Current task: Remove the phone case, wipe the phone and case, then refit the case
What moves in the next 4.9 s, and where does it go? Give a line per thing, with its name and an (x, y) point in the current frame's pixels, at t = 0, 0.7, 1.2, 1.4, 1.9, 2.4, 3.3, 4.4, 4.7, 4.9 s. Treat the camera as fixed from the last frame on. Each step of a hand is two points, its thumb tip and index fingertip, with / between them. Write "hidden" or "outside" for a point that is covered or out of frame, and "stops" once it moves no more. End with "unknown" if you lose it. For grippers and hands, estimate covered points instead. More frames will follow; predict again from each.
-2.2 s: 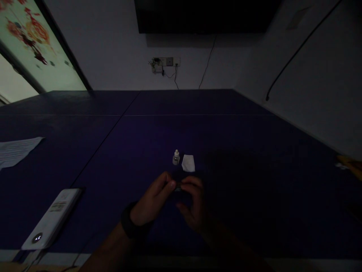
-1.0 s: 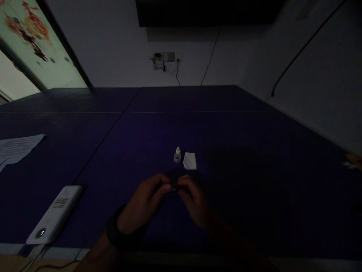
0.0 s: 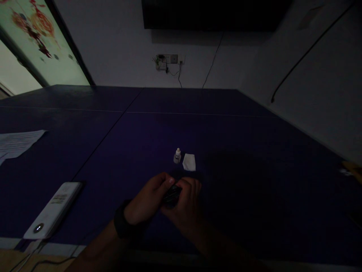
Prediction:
black smartphone: (173, 196) (176, 197) (179, 196) (180, 194) (176, 195) (175, 199) (178, 201) stops
patterned phone case: (172, 196) (175, 197) (177, 196) (177, 195) (174, 195) (173, 199) (175, 202) stops
left hand: (176, 177)/(173, 189) (181, 179)/(176, 189) (180, 184)/(176, 190) (175, 188)/(174, 174) (171, 192)/(177, 179) (173, 195)/(174, 183) (174, 188)/(175, 187) (175, 190)/(178, 188) stops
right hand: (167, 196)/(173, 185) (169, 199)/(174, 193) (172, 215)/(180, 185) (175, 216)/(179, 183) (171, 216)/(179, 179) (170, 219)/(174, 182) (173, 228)/(176, 185) (172, 229)/(175, 188) (173, 229)/(175, 192) (172, 226)/(175, 191)

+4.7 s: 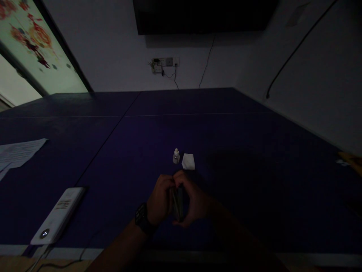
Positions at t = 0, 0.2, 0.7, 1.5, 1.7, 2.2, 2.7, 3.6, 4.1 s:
black smartphone: (180, 202) (180, 201) (179, 200) (179, 198) (178, 198) (181, 214) (184, 214) (195, 192) (190, 190)
patterned phone case: (175, 203) (175, 202) (173, 201) (174, 202) (172, 202) (177, 217) (181, 219) (165, 193) (159, 196)
left hand: (174, 192)/(177, 187) (174, 190)/(176, 186) (172, 189)/(174, 184) (174, 194)/(179, 194) (168, 201)/(177, 196) (174, 203)/(182, 204) (180, 206)/(184, 212) (155, 162)/(161, 174) (164, 174)/(159, 177)
right hand: (174, 227)/(175, 190) (174, 224)/(175, 190) (170, 223)/(174, 191) (167, 222)/(176, 188) (165, 224)/(172, 186) (180, 191)/(171, 196) (182, 187)/(172, 196) (197, 156)/(195, 174) (189, 160)/(187, 171)

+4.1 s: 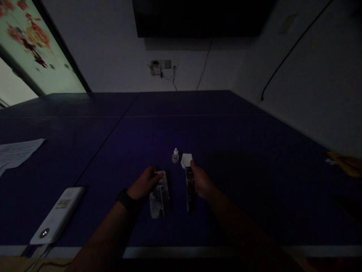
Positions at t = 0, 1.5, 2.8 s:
left hand: (164, 173)/(159, 176) (158, 169)/(159, 172) (152, 170)/(154, 173)
right hand: (188, 159)/(187, 170) (178, 188)/(188, 175) (209, 171)/(210, 172)

